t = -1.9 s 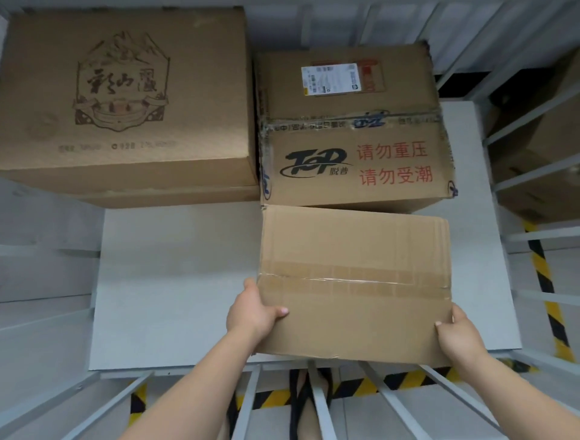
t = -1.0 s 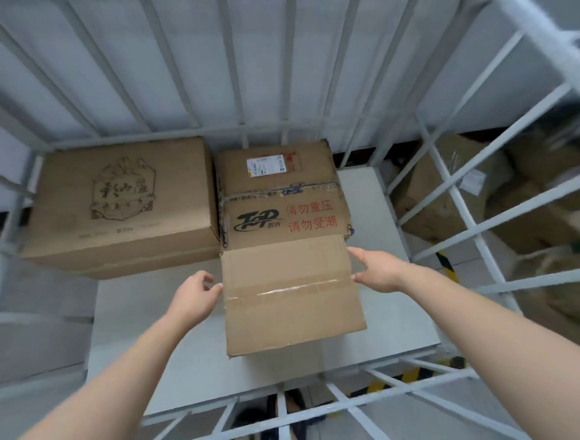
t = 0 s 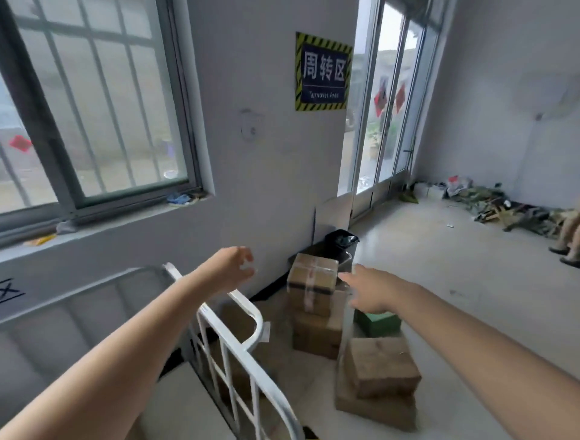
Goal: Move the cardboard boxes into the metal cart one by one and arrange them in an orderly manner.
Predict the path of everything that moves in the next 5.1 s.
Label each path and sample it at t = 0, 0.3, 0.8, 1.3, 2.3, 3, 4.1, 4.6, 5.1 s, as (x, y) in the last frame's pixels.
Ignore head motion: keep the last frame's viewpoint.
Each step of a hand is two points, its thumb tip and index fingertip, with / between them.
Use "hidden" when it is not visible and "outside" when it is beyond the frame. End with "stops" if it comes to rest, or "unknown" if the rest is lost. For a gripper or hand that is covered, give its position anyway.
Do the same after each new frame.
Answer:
large box with red 40 and shipping label: (237, 336) (237, 336) (237, 336) (237, 336) (245, 335) (252, 255) (162, 238) (71, 303) outside
left hand: (255, 266)/(251, 258) (269, 268)/(265, 266) (260, 259)/(259, 262) (240, 250)/(230, 252) (240, 357)/(237, 369) (236, 276)/(235, 273) outside outside unknown
right hand: (348, 300)/(339, 273) (334, 270)/(323, 253) (313, 243)/(302, 236) (274, 245)/(267, 243) (249, 309)/(251, 300) (270, 231)/(271, 228) (266, 170)/(266, 159) (176, 221)/(173, 205) outside

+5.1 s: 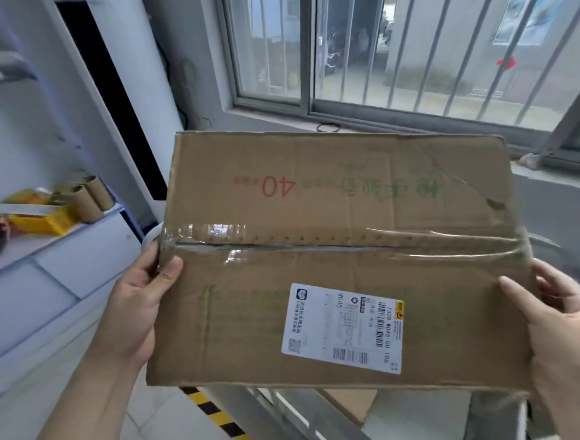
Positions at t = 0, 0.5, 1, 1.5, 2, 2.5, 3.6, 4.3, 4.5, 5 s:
large box with red 40 and shipping label: (340, 254) (278, 180) (269, 214) (252, 266) (253, 298) (262, 302) hidden hidden hidden hidden
left hand: (178, 254)/(185, 226) (176, 171)/(186, 159) (219, 181)/(225, 175) (226, 230)/(231, 224) (225, 271)/(226, 264) (232, 279)/(232, 271) (448, 245)/(469, 246) unknown
right hand: (509, 278)/(517, 251) (367, 192)/(388, 187) (318, 246)/(332, 244) (271, 295)/(286, 297) (271, 312)/(293, 312) (268, 311)/(296, 313) (517, 376)/outside unknown

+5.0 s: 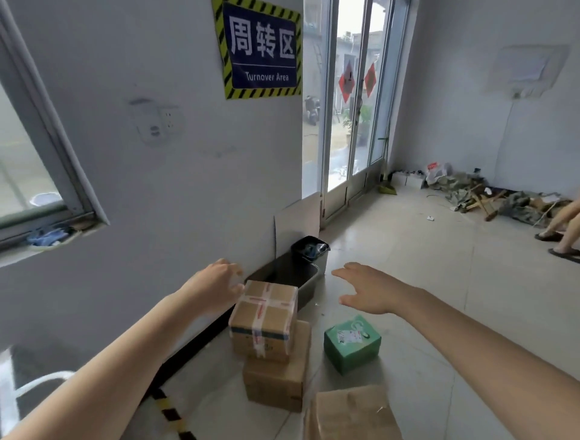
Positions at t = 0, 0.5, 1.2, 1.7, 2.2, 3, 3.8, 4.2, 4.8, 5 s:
box with crossed red-and-white tape: (264, 318) (264, 318) (264, 318) (267, 310) (245, 250) outside hidden hidden outside outside
left hand: (243, 281)/(243, 271) (235, 242)/(235, 238) (227, 290)/(226, 288) (244, 311)/(236, 310) (217, 258)/(213, 248) outside unknown
right hand: (336, 297)/(329, 267) (301, 245)/(299, 233) (271, 289)/(280, 282) (275, 306)/(284, 311) (266, 258)/(271, 257) (113, 300)/(104, 273) unknown

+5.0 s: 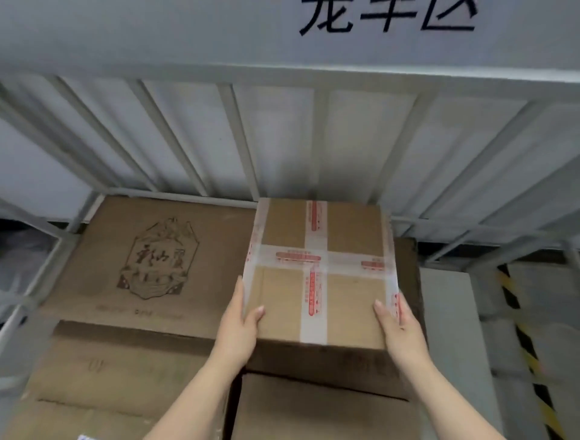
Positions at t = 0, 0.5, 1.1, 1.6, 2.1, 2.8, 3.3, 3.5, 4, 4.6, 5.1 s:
left hand: (260, 305)/(242, 273) (236, 278)/(197, 254) unknown
right hand: (375, 301)/(387, 285) (421, 300)/(454, 268) unknown

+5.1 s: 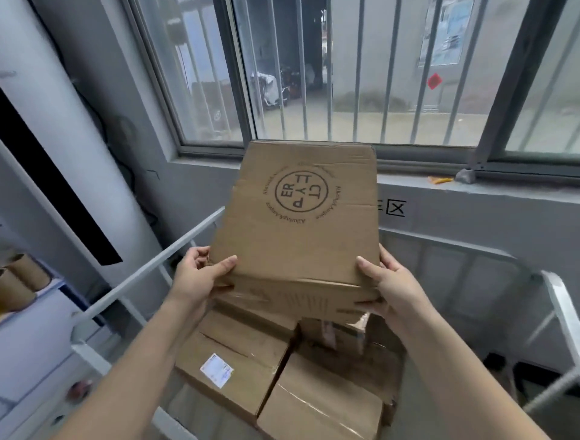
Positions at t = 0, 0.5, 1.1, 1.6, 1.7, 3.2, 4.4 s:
box with round letter logo: (299, 222) (243, 242) (231, 332) (233, 337) (232, 333) hidden hidden
left hand: (234, 257)/(220, 252) (199, 249)/(194, 245) (184, 346)/(181, 339) (189, 355)/(179, 343) (199, 343)/(189, 327) outside outside
right hand: (358, 258)/(369, 239) (268, 261)/(280, 253) (232, 371)/(250, 364) (241, 366)/(266, 364) (249, 355)/(274, 351) unknown

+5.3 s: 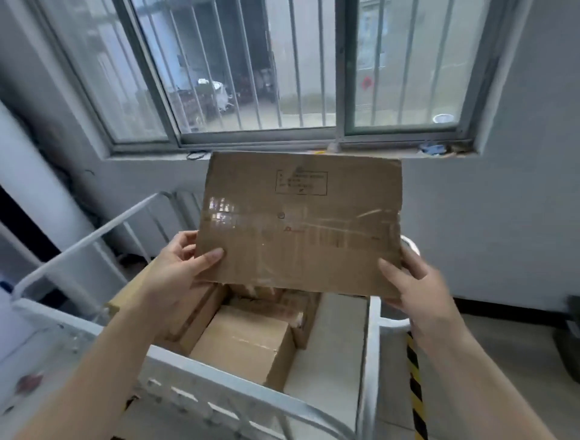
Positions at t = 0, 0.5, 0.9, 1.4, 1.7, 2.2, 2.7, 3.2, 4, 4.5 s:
small worn box with rectangular stamp: (301, 222) (223, 257) (233, 288) (234, 296) (234, 299) (233, 298) (234, 294) (227, 286) hidden hidden
left hand: (221, 249)/(212, 233) (175, 263)/(176, 257) (200, 286)/(199, 282) (209, 306)/(207, 296) (208, 319)/(208, 304) (202, 320)/(209, 305) (205, 316)/(210, 303) (204, 305)/(209, 299) (463, 376)/(515, 351) outside
right hand: (382, 260)/(384, 234) (261, 274)/(266, 263) (256, 311)/(259, 306) (259, 319)/(264, 315) (258, 323)/(267, 319) (259, 325)/(267, 320) (257, 318)/(267, 312) (258, 304)/(273, 297) outside outside

